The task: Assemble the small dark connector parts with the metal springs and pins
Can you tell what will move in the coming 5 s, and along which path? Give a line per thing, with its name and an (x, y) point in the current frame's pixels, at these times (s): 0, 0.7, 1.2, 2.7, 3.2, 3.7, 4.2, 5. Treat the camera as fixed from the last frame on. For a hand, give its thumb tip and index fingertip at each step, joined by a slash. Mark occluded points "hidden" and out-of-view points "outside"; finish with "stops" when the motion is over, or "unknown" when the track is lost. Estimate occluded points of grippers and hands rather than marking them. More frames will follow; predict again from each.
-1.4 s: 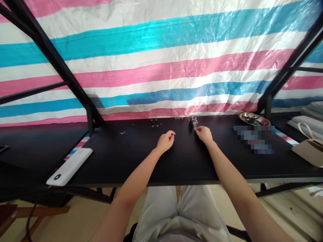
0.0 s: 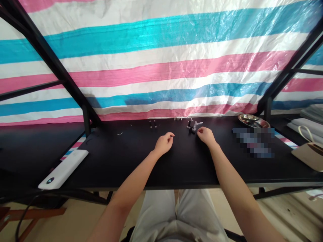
small black connector barrel: (155, 124) (160, 127) (164, 128) (170, 134) (166, 136) (171, 136) (168, 132) (181, 137)
small translucent gray tube: (155, 127) (162, 128) (168, 128) (174, 135) (174, 135) (174, 137) (174, 138) (197, 132)
left hand: (172, 139)/(174, 137) (157, 125)/(155, 120) (163, 127)/(163, 128) (169, 131)/(168, 140) (167, 130)/(166, 140) (171, 132)/(169, 137) (171, 132)/(169, 134) (184, 140)/(182, 138)
right hand: (199, 133)/(198, 132) (198, 128)/(197, 128) (181, 132)/(180, 129) (177, 134)/(178, 138) (178, 135)/(178, 135) (176, 138)/(174, 135) (177, 140)/(174, 139) (197, 133)/(195, 131)

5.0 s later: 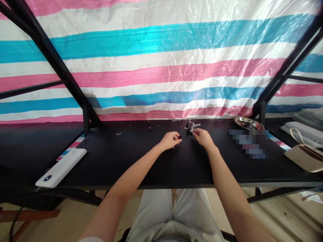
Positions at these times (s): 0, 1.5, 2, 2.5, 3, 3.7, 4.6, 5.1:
small black connector barrel: (179, 137) hidden (190, 136) stops
small black connector barrel: (149, 125) (149, 125) (149, 125) (147, 123) (155, 125) (167, 137) (169, 138) (170, 137)
small translucent gray tube: (150, 128) (150, 128) (153, 126) (156, 125) (159, 123) (173, 137) stops
left hand: (182, 140)/(180, 139) (191, 138)/(187, 136) (155, 135)/(153, 136) (150, 125)/(147, 122) (156, 125)/(154, 125) (168, 139)/(168, 137) stops
right hand: (194, 134)/(192, 132) (193, 136)/(194, 136) (193, 140)/(197, 140) (187, 141)/(195, 143) (181, 138)/(188, 141) (176, 135)/(176, 140) stops

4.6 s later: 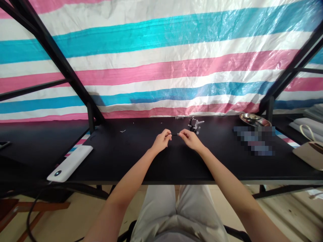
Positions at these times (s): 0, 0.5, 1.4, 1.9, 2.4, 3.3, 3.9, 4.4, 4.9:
small black connector barrel: (173, 135) (174, 134) (174, 135) (173, 135) (174, 134) (172, 135) (167, 131) (167, 137) (167, 137)
small translucent gray tube: (178, 134) (179, 134) (179, 134) (179, 134) (178, 134) (177, 135) (179, 131) (197, 121) (210, 119)
left hand: (171, 136)/(171, 136) (171, 135)/(172, 134) (172, 137)/(173, 136) (170, 134)/(170, 141) (173, 136)/(173, 135) (170, 134)/(169, 139) (164, 130)/(164, 136) (167, 132)/(168, 136) (170, 131)/(166, 136)
right hand: (180, 134)/(180, 137) (181, 135)/(180, 135) (180, 136)/(179, 136) (180, 136)/(179, 136) (179, 136)/(178, 135) (177, 136)/(177, 136) (183, 132)/(182, 132) (202, 124)/(200, 121) (211, 121)/(209, 123)

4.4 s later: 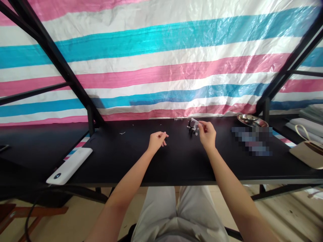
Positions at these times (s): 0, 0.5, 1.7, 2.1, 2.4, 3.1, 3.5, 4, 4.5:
small black connector barrel: (191, 134) (191, 134) hidden hidden hidden hidden hidden (188, 132) (186, 127)
small black connector barrel: (166, 138) (166, 138) (191, 136) (191, 136) (190, 136) (188, 137) hidden hidden hidden
small translucent gray tube: (195, 122) (208, 120) (209, 128) (199, 137) (197, 137) (197, 138) hidden hidden hidden
left hand: (166, 133)/(168, 137) (169, 133)/(165, 137) (191, 139)/(191, 136) (193, 138)/(191, 137) (194, 138)/(190, 137) (192, 140)/(190, 137) (193, 139)/(191, 138) (191, 134)/(189, 135) (189, 128)/(185, 134)
right hand: (200, 125)/(199, 123) (209, 122)/(208, 124) (206, 133)/(206, 133) (199, 138)/(199, 138) (197, 138)/(199, 139) (197, 141)/(200, 138) (196, 140)/(199, 138) (195, 139)/(196, 139) (189, 137)/(190, 139)

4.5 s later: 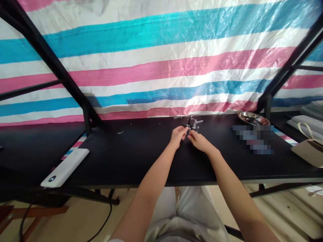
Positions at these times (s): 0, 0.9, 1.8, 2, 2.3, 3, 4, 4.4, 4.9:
small black connector barrel: (185, 126) (183, 125) (183, 125) (182, 125) (181, 126) (180, 132) (161, 124) (148, 122) (148, 123)
small translucent gray tube: (189, 132) (188, 129) (189, 128) (187, 128) (186, 129) (184, 132) (165, 127) (161, 127) (155, 126)
left hand: (188, 127)/(185, 133) (185, 126)/(182, 130) (188, 127)/(186, 129) (183, 128)/(179, 118) (178, 132)/(179, 124) (179, 131)/(178, 131) (166, 126)/(165, 129) (151, 127)/(150, 127) (152, 129)/(149, 128)
right hand: (189, 137)/(190, 138) (190, 132)/(190, 132) (190, 132)/(189, 131) (189, 132)/(189, 131) (188, 133)/(187, 132) (184, 136)/(183, 132) (182, 139)/(180, 132) (182, 139)/(179, 135) (196, 129)/(194, 129)

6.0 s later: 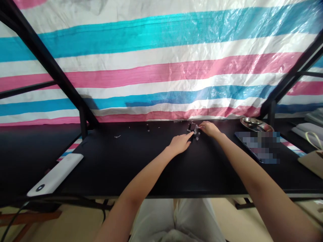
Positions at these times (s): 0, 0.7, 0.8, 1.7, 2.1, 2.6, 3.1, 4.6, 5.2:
small black connector barrel: (191, 138) (181, 138) (177, 137) (176, 135) (176, 137) (176, 138) (176, 141) (152, 127) (152, 128)
small translucent gray tube: (200, 127) (208, 119) (210, 115) (183, 134) (181, 136) (181, 138) hidden hidden hidden
left hand: (190, 143)/(194, 133) (185, 140)/(186, 137) (181, 139)/(181, 136) (174, 138)/(173, 135) (176, 139)/(175, 137) (177, 140)/(176, 137) (179, 142)/(177, 140) (155, 130)/(153, 131) (168, 132)/(166, 135)
right hand: (200, 127)/(199, 128) (207, 121)/(207, 121) (206, 117)/(207, 115) (189, 134)/(189, 134) (184, 138)/(184, 137) (182, 139)/(181, 139) (178, 140)/(177, 146) (177, 144)/(175, 146) (191, 134)/(188, 131)

